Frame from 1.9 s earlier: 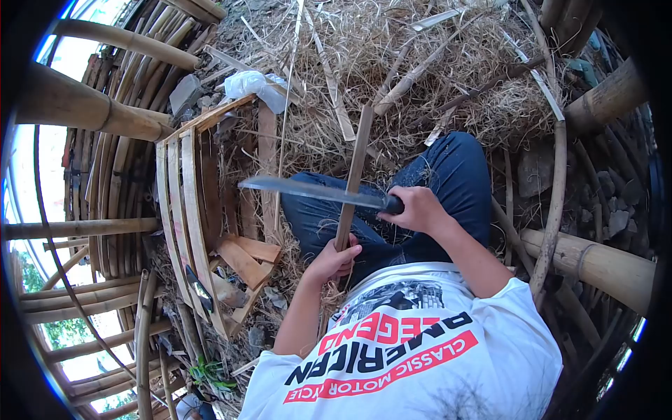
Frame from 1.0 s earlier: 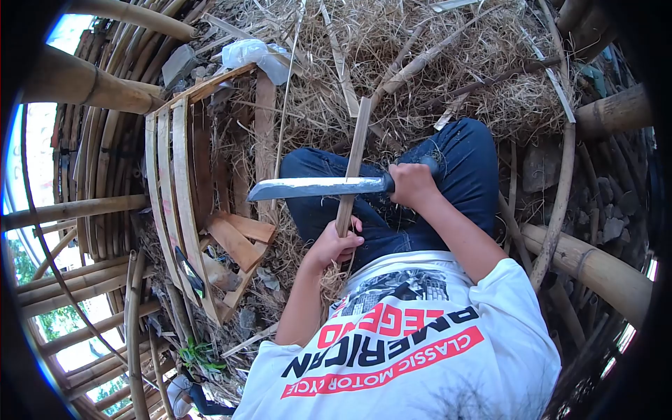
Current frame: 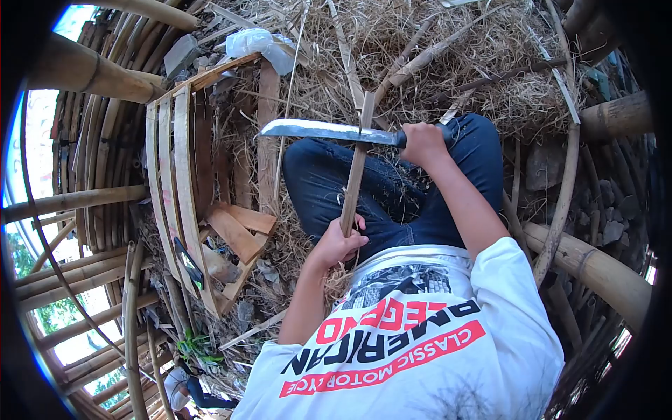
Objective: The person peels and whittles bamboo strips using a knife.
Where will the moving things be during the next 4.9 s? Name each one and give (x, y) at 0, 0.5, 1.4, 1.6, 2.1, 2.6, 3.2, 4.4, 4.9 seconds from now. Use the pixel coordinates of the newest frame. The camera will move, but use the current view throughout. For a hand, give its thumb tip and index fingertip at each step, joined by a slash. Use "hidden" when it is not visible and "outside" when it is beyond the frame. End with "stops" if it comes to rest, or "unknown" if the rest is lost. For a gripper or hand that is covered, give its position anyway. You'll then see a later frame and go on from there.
machete with dark handle: (349, 132) (356, 121) (357, 117) (365, 113) (460, 46) (500, 92) (371, 152) (414, 100) (508, 83)
flat bamboo strip: (357, 166) (357, 167) (365, 172) (370, 176) (325, 154) (410, 119) (413, 139) (414, 158) (402, 157)
left hand: (368, 241)/(362, 228) (369, 240)/(363, 227) (375, 249)/(368, 236) (377, 252)/(371, 239) (351, 241)/(341, 226) (407, 202)/(395, 196) (405, 201)/(393, 212) (405, 234)/(389, 230) (396, 240)/(371, 241)
right hand: (405, 150)/(409, 139) (408, 139)/(411, 130) (414, 131)/(416, 122) (420, 127)/(423, 119) (476, 91)/(481, 95) (493, 163)/(495, 167) (429, 191)/(435, 178) (473, 144)/(478, 139) (522, 139)/(527, 141)

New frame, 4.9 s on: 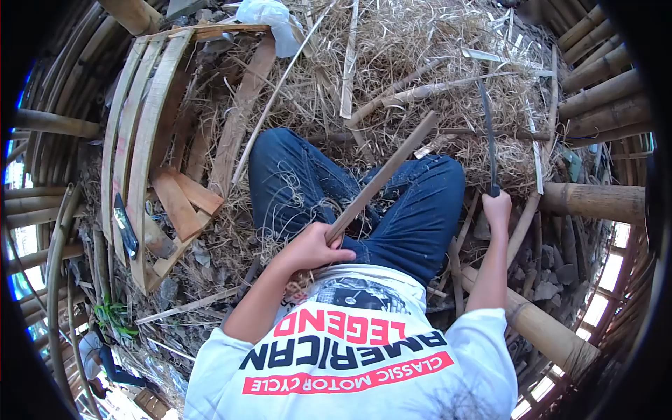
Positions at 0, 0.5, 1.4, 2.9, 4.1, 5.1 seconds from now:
machete with dark handle: (491, 142) (333, 195) (404, 132) (379, 160) (433, 114) (401, 125)
flat bamboo strip: (380, 178) (379, 164) (377, 188) (375, 180) (336, 159) (366, 152)
left hand: (353, 256)/(327, 251) (358, 234)/(341, 233) (355, 253)/(338, 248) (353, 244)/(336, 244) (326, 245)/(310, 245) (349, 226)/(334, 226)
right hand: (487, 193)/(490, 196) (387, 225)/(395, 218) (437, 177)/(442, 172) (418, 215)/(424, 211) (445, 167)/(450, 168) (406, 204)/(412, 206)

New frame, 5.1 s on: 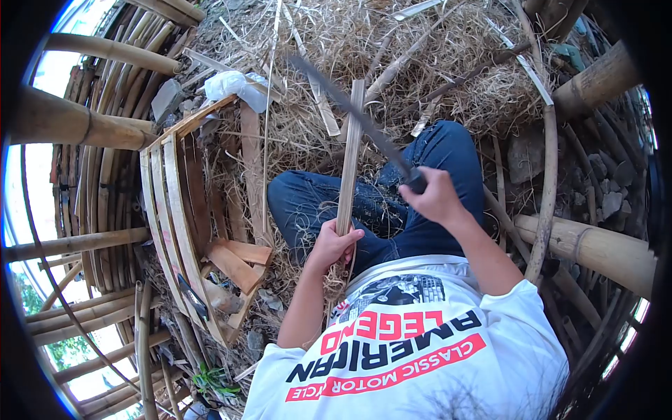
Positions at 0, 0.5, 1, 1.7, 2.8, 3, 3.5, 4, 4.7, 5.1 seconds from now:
machete with dark handle: (362, 121) (330, 201) (330, 202) (333, 194) (347, 108) (387, 56) (328, 143) (328, 209) (328, 148) (333, 135)
flat bamboo strip: (350, 160) (345, 163) (344, 165) (346, 166) (351, 190) (382, 193) (357, 171) (353, 174) (347, 179) (347, 181)
left hand: (364, 230)/(351, 235) (365, 235)/(350, 235) (367, 235)/(350, 236) (367, 237)/(350, 237) (368, 260)/(350, 259) (374, 271)/(357, 269) (358, 242)/(354, 244) stops
right hand: (404, 188)/(413, 187) (392, 208)/(396, 197) (391, 204)/(395, 193) (396, 197)/(399, 188) (407, 132)/(411, 125) (410, 102)/(418, 104) (390, 184)/(407, 176) (370, 219)/(398, 204) (371, 168)/(400, 162) (373, 150)/(401, 147)

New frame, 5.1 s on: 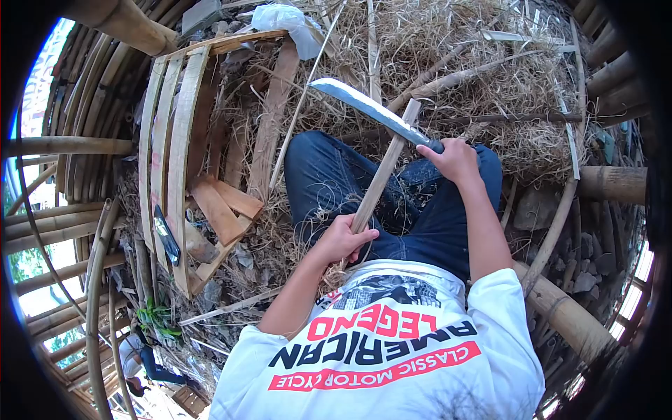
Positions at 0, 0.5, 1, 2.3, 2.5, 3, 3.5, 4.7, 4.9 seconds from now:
machete with dark handle: (384, 115) (475, 76) (359, 181) (375, 112) (379, 102) (379, 99) (453, 70) (335, 201) (376, 104)
flat bamboo strip: (385, 168) (399, 171) (400, 160) (383, 164) (384, 162) (386, 162) (390, 159) (385, 159) (382, 163)
left hand: (378, 233)/(367, 234) (376, 233)/(368, 239) (373, 225)/(367, 238) (373, 225)/(363, 230) (363, 213)/(364, 228) (365, 213)/(365, 229) (364, 218)/(364, 231) (370, 235)/(360, 233) (369, 240)/(356, 239)
right hand: (421, 148)/(443, 156) (466, 112)/(469, 130) (420, 214)/(428, 205) (424, 160)/(429, 155) (424, 156)/(428, 151) (426, 153)/(429, 149) (448, 126)/(451, 132) (399, 215)/(404, 203) (420, 173)/(423, 169)

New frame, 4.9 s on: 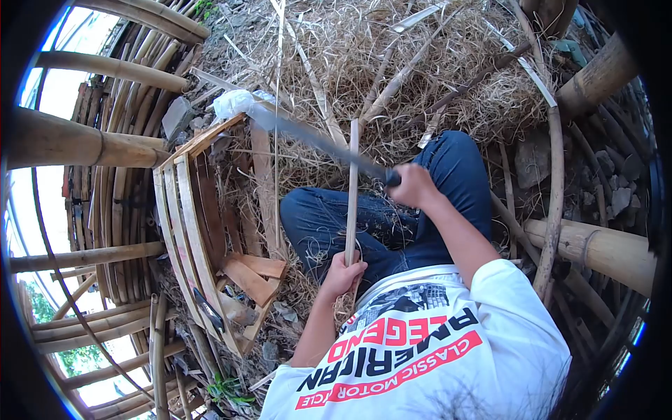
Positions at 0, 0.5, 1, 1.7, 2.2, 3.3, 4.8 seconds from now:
machete with dark handle: (328, 147) (384, 101) (330, 232) (336, 205) (337, 129) (327, 241) (351, 112)
flat bamboo strip: (353, 193) (355, 187) (360, 186) (356, 191) (358, 198) (347, 190) (377, 197)
left hand: (368, 263)/(355, 266) (367, 259)/(358, 254) (368, 258)/(360, 251) (362, 259)/(362, 249) (363, 262)/(362, 255) (361, 247)/(361, 252) (370, 269)/(366, 256)
right hand: (390, 187)/(394, 182) (398, 177)/(405, 177) (390, 229)/(394, 218) (394, 206)/(397, 195) (396, 155)/(402, 149) (388, 236)/(389, 226) (383, 154)/(393, 152)

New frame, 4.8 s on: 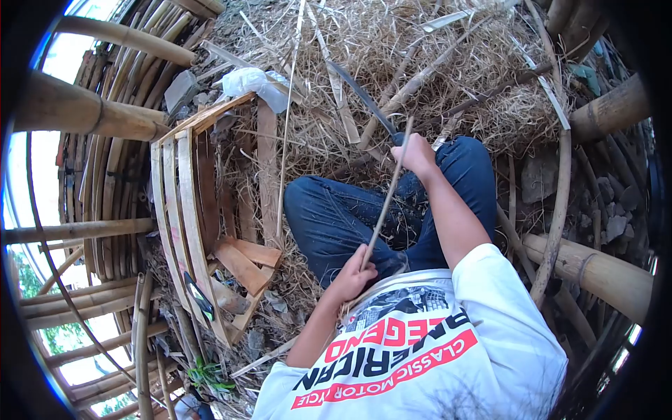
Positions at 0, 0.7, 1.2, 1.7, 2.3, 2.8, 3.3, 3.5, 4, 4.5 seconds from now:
machete with dark handle: (370, 105) (328, 209) (339, 126) (350, 114) (354, 118) (377, 109) (405, 110) (349, 159) (330, 219) (345, 160)
flat bamboo strip: (388, 195) (358, 190) (358, 216) (357, 202) (359, 192) (356, 191) (353, 189) (360, 194) (366, 191) (367, 200)
left hand: (375, 267)/(371, 254) (368, 254)/(364, 250) (365, 264)/(359, 258) (364, 263)/(360, 257) (367, 264)/(367, 253) (362, 258)/(359, 256) (360, 246)/(359, 252) (374, 262)/(363, 254) (379, 263)/(374, 247) (377, 268)/(368, 258)
right hand: (398, 152)/(406, 151) (392, 223)/(397, 213) (398, 168)/(407, 168) (401, 151)/(410, 150) (405, 162)/(413, 157) (413, 167)/(422, 168) (421, 175)/(430, 181) (398, 215)/(409, 212) (393, 239)/(395, 230) (400, 189)/(407, 185)

